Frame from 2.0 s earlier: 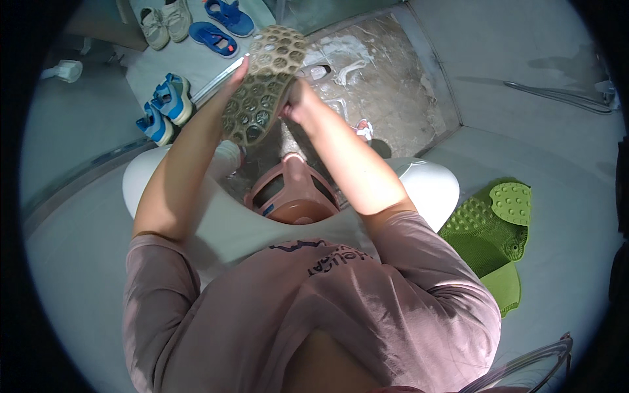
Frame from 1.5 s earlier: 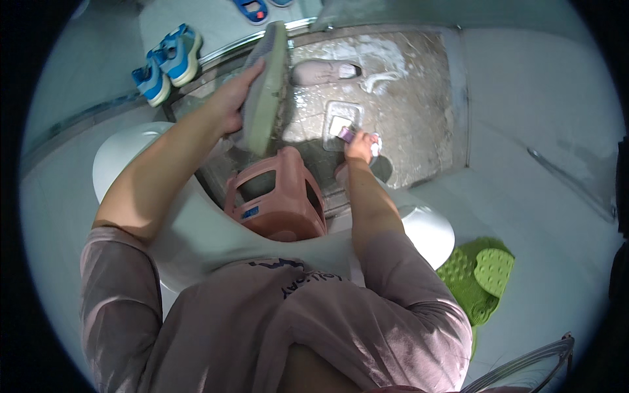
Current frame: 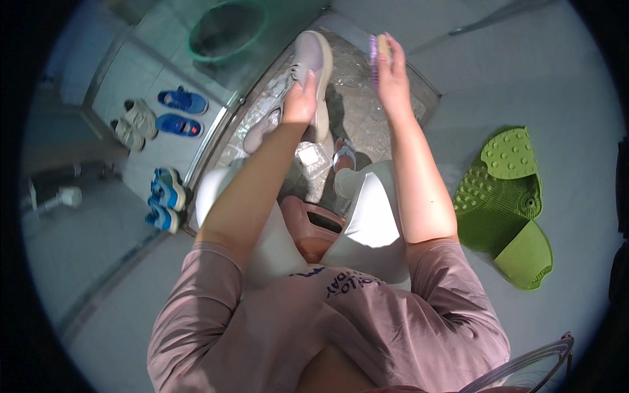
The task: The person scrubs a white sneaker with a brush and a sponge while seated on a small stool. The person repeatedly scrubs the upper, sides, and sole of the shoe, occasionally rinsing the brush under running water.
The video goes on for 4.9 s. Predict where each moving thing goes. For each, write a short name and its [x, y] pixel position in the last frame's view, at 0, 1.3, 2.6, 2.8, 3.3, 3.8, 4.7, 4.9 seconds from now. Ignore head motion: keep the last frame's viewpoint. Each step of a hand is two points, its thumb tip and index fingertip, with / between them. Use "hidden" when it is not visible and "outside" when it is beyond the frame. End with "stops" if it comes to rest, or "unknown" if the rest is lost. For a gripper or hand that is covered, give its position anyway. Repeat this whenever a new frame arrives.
white lace-up sneaker: [313, 79] [307, 80] [269, 89] [259, 89] [281, 72] [283, 78] [283, 103] [282, 104]
wooden scrub brush with purple bristles: [378, 58] [357, 57] [314, 68] [297, 65] [299, 42] [310, 48] [287, 76] [285, 70]
left hand: [311, 72]/[310, 81] [338, 101]/[327, 99] [291, 96]/[291, 78] [293, 94]/[293, 81] [303, 82]/[304, 75] [298, 85]/[300, 74] [258, 64]/[287, 70] [258, 65]/[289, 72]
right hand: [380, 54]/[386, 36] [356, 59]/[362, 42] [309, 65]/[315, 57] [295, 70]/[300, 56] [299, 51]/[307, 29] [310, 57]/[316, 39] [285, 84]/[290, 66] [287, 79]/[293, 62]

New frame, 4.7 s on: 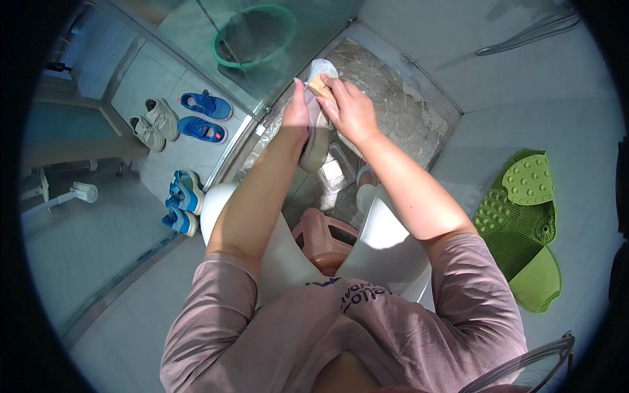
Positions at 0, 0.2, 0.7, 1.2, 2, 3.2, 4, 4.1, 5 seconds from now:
white lace-up sneaker: [316, 118] [315, 119] [316, 120] [317, 116] [304, 94] [300, 104] [287, 112] [288, 110] [279, 118]
wooden scrub brush with purple bristles: [321, 90] [320, 84] [310, 94] [311, 82] [344, 68] [355, 70] [320, 78] [325, 75] [280, 109]
left hand: [293, 76]/[321, 84] [293, 77]/[324, 86] [294, 79]/[322, 81] [300, 84]/[316, 85] [332, 110]/[319, 115] [306, 114]/[322, 109] [322, 123]/[317, 105] [322, 122]/[317, 105] [317, 126]/[315, 111]
right hand: [321, 100]/[327, 81] [324, 95]/[331, 77] [311, 105]/[318, 87] [312, 93]/[322, 76] [342, 72]/[352, 63] [353, 72]/[365, 69] [318, 84]/[331, 75] [320, 82]/[333, 75] [280, 121]/[290, 105]

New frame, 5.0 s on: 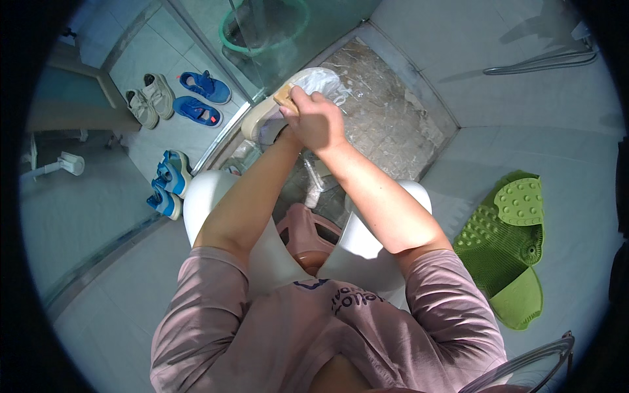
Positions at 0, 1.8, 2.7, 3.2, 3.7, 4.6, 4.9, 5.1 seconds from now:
white lace-up sneaker: [280, 108] [291, 89] [305, 85] [320, 84] [339, 90] [328, 86] [335, 113] [337, 127]
wooden scrub brush with purple bristles: [286, 98] [343, 52] [364, 51] [393, 48] [370, 46] [324, 111] [359, 72] [339, 101]
left hand: [318, 121]/[318, 105] [312, 104]/[310, 90] [325, 102]/[322, 96] [310, 74]/[317, 67] [316, 70]/[344, 70] [305, 76]/[340, 78] [312, 79]/[359, 76] [313, 84]/[357, 81]
right hand: [285, 111]/[297, 95] [339, 63]/[354, 57] [353, 57]/[368, 56] [393, 48]/[403, 48] [363, 51]/[387, 34] [317, 120]/[337, 92] [343, 76]/[365, 49] [332, 102]/[349, 79]

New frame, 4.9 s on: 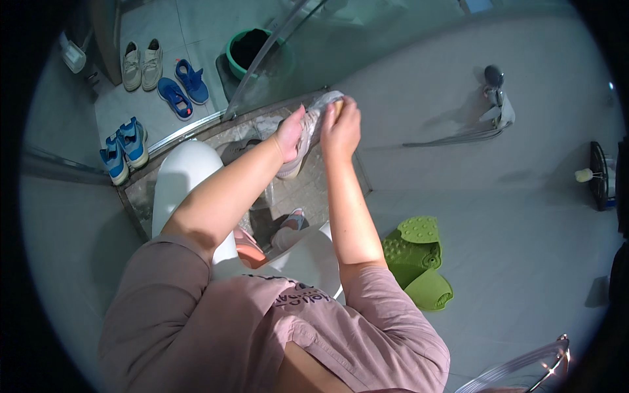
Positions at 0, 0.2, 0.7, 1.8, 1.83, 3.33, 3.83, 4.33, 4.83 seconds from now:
white lace-up sneaker: [309, 130] [305, 140] [309, 143] [309, 128] [308, 127] [310, 130] [315, 133] stops
wooden scrub brush with purple bristles: [337, 108] [318, 121] [330, 125] [310, 155] [309, 156] [310, 153] [312, 148] [322, 141] [320, 142]
left hand: [305, 105]/[330, 113] [302, 109]/[326, 116] [310, 116]/[333, 122] [298, 106]/[319, 110] [297, 105]/[318, 110] [297, 110]/[318, 114] [301, 116]/[321, 125] [312, 124]/[330, 133] [311, 126]/[331, 136]
right hand: [329, 107]/[344, 98] [314, 120]/[328, 111] [321, 125]/[340, 120] [307, 151]/[321, 148] [307, 152]/[320, 150] [304, 156]/[316, 156] [305, 153]/[319, 148] [313, 146]/[328, 141] [312, 149]/[329, 142]

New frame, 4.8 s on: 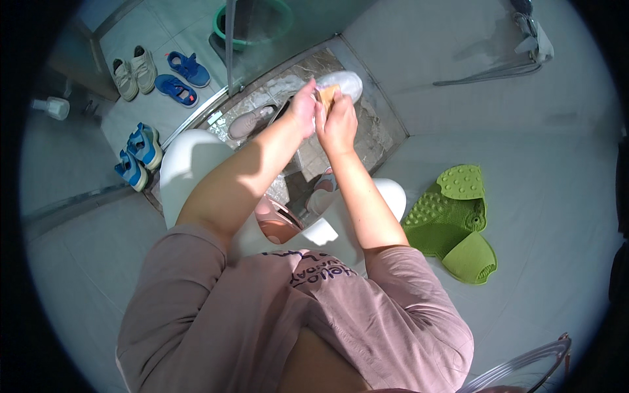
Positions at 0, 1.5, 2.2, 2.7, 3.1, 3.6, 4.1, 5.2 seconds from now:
white lace-up sneaker: [322, 90] [327, 99] [324, 99] [332, 102] [326, 94] [312, 88] [298, 91] [334, 88]
wooden scrub brush with purple bristles: [327, 96] [375, 104] [369, 106] [379, 106] [358, 96] [337, 83] [315, 94] [381, 84]
left hand: [314, 80]/[341, 87] [335, 116]/[336, 107] [326, 109]/[328, 100] [314, 82]/[332, 95] [316, 83]/[338, 87] [299, 79]/[322, 81] [304, 83]/[320, 86] [324, 78]/[342, 79]
right hand: [319, 106]/[338, 95] [361, 97]/[382, 94] [356, 104]/[380, 97] [372, 104]/[390, 99] [349, 98]/[367, 100] [327, 84]/[343, 88] [314, 92]/[326, 94] [368, 82]/[382, 86]

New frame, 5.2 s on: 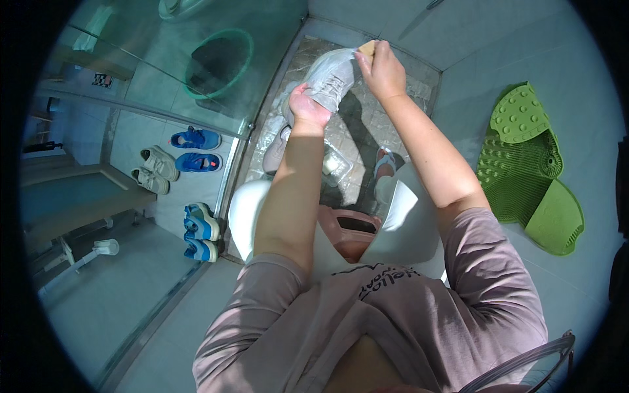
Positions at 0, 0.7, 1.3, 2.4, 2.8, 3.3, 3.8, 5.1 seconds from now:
white lace-up sneaker: [324, 84] [321, 74] [319, 79] [326, 93] [314, 94] [307, 86] [311, 85] [318, 85]
wooden scrub brush with purple bristles: [366, 51] [336, 78] [348, 58] [324, 81] [316, 79] [328, 72] [336, 65] [342, 66]
left hand: [307, 81]/[327, 69] [301, 84]/[321, 70] [302, 83]/[319, 69] [308, 95]/[321, 84] [312, 92]/[322, 82] [313, 86]/[325, 78] [309, 84]/[324, 75] [318, 79]/[328, 78]
right hand: [350, 58]/[369, 52] [327, 85]/[341, 70] [338, 65]/[352, 57] [316, 91]/[326, 76] [321, 82]/[334, 68] [324, 78]/[339, 70] [324, 74]/[341, 68] [324, 80]/[337, 68]

